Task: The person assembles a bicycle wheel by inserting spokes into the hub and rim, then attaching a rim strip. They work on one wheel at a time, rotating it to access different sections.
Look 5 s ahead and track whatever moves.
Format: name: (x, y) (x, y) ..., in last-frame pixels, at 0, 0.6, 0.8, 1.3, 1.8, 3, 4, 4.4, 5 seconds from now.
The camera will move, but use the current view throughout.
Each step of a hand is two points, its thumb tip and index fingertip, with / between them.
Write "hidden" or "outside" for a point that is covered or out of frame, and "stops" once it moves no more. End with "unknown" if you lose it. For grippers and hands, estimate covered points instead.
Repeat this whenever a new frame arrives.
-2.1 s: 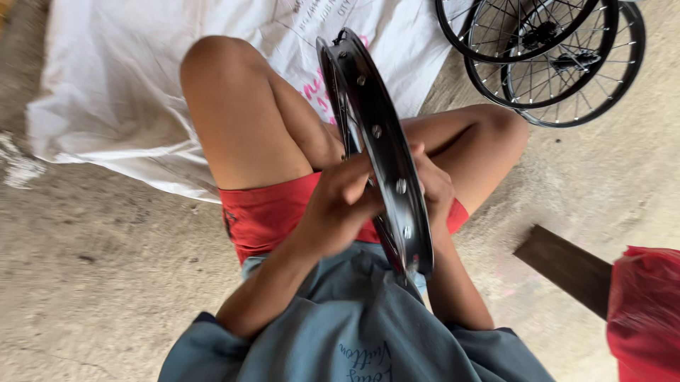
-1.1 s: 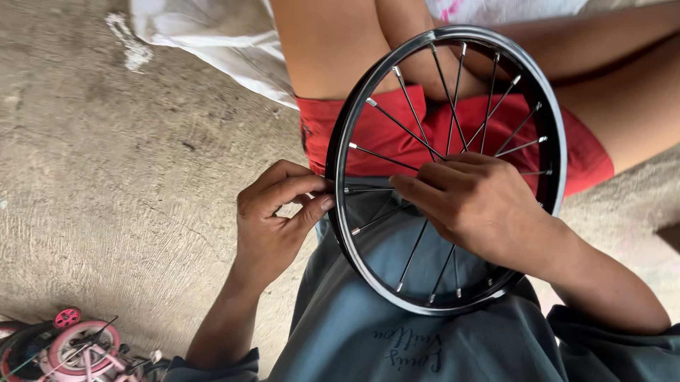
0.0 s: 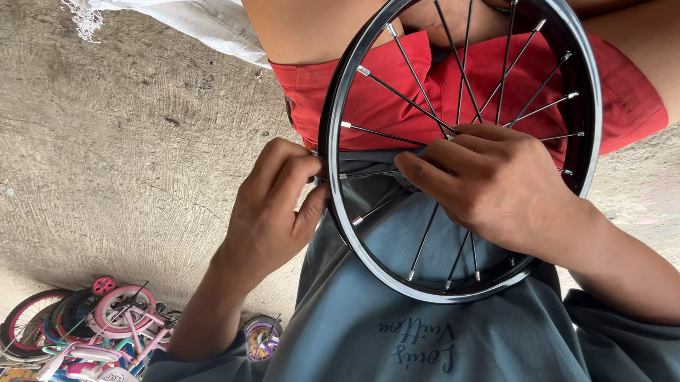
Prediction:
small black spoked bicycle wheel: (460, 133) (465, 137) (467, 139) (470, 138) (470, 141) stops
silver spoke nipple: (342, 176) (348, 182) (351, 186) (353, 187) (354, 195) stops
left hand: (332, 183)/(321, 167) (336, 186)/(328, 173) (338, 185)/(330, 175) (341, 190)/(333, 176) (342, 203)/(329, 185) (347, 208)/(334, 190) stops
right hand: (433, 181)/(409, 158) (441, 189)/(416, 160) (447, 192)/(420, 165) (450, 195)/(422, 162) (447, 196)/(424, 168) stops

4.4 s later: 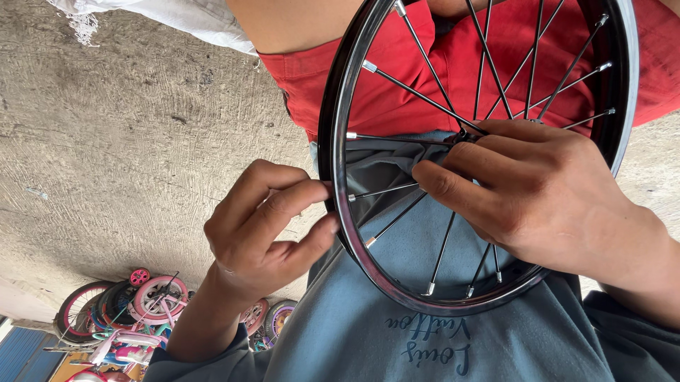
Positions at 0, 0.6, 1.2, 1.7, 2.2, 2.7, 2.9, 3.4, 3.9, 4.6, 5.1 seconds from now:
small black spoked bicycle wheel: (478, 134) (478, 134) (476, 134) (476, 135) (477, 133) (492, 135) (487, 138) (500, 135) (494, 138) (497, 141) (489, 138)
silver spoke nipple: (352, 197) (352, 198) (353, 198) (351, 196) (351, 197) (357, 196) (362, 198) (362, 194) (362, 206) (367, 217) (364, 209)
left hand: (339, 210)/(325, 189) (340, 209)/(325, 190) (339, 208)/(325, 189) (343, 203)/(330, 188) (340, 206)/(325, 186) (345, 196)/(335, 186) (349, 202)/(339, 191) (346, 199)/(335, 187) (355, 215)/(334, 193) (356, 220)/(338, 208) (348, 224)/(330, 195)
right hand: (455, 196)/(428, 166) (454, 194)/(429, 166) (453, 194)/(427, 165) (452, 195)/(428, 166) (454, 198)/(426, 164) (460, 198)/(433, 167) (471, 201)/(433, 166) (452, 187)/(433, 168) (457, 202)/(434, 174) (453, 212)/(438, 182) (458, 200)/(437, 172)

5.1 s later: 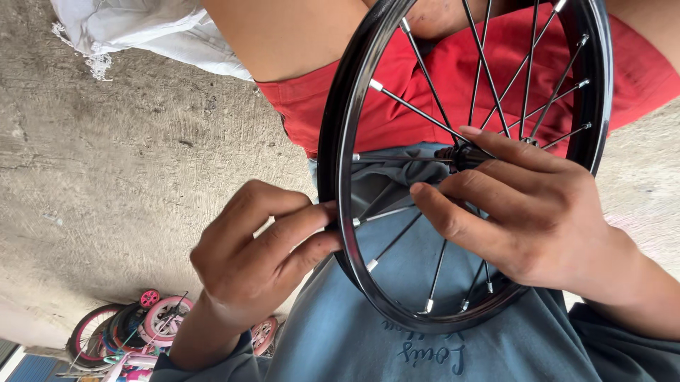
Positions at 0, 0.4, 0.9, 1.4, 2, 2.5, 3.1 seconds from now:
small black spoked bicycle wheel: (465, 153) (463, 148) (472, 119) (486, 106) (491, 125) (516, 124) (549, 127)
silver spoke nipple: (356, 222) (355, 212) (351, 168) (381, 136) hidden hidden hidden
left hand: (343, 236)/(324, 210) (344, 217)/(327, 206) (333, 178)/(323, 164) (359, 154)/(344, 123) (412, 143)/(391, 121) (416, 131)/(392, 118) (490, 95)/(491, 91)
right hand: (444, 210)/(421, 185) (442, 209)/(416, 180) (493, 161)/(466, 135) (576, 183)/(559, 153) (524, 185)/(518, 182) (573, 210)/(530, 183) (571, 193)/(558, 159)

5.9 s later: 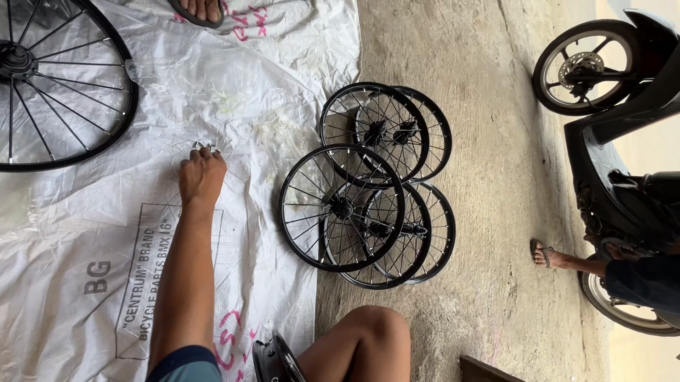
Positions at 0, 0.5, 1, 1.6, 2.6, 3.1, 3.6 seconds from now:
left hand: (215, 150)/(212, 145) outside outside outside outside outside outside

